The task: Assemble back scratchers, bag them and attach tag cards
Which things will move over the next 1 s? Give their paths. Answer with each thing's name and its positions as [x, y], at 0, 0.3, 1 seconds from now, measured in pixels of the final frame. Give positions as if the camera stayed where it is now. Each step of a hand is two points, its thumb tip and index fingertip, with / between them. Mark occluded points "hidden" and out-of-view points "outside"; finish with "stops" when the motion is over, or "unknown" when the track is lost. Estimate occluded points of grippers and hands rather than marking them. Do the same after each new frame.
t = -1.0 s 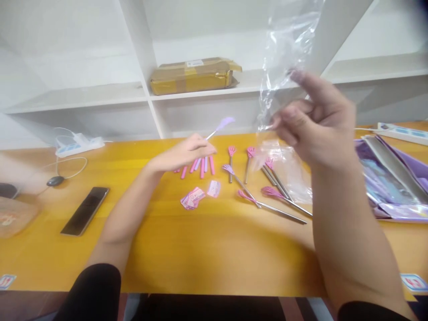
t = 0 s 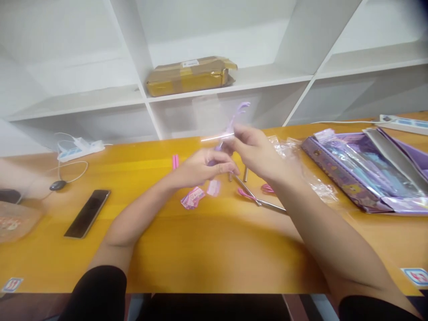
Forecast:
purple telescopic back scratcher: [227, 132] [279, 110] [243, 148]
clear plastic bag: [215, 129] [191, 133] hidden
left hand: [240, 166]/[237, 176] [220, 142]/[221, 153] unknown
right hand: [219, 132]/[226, 144] [287, 91]/[276, 109] [243, 150]/[246, 165]

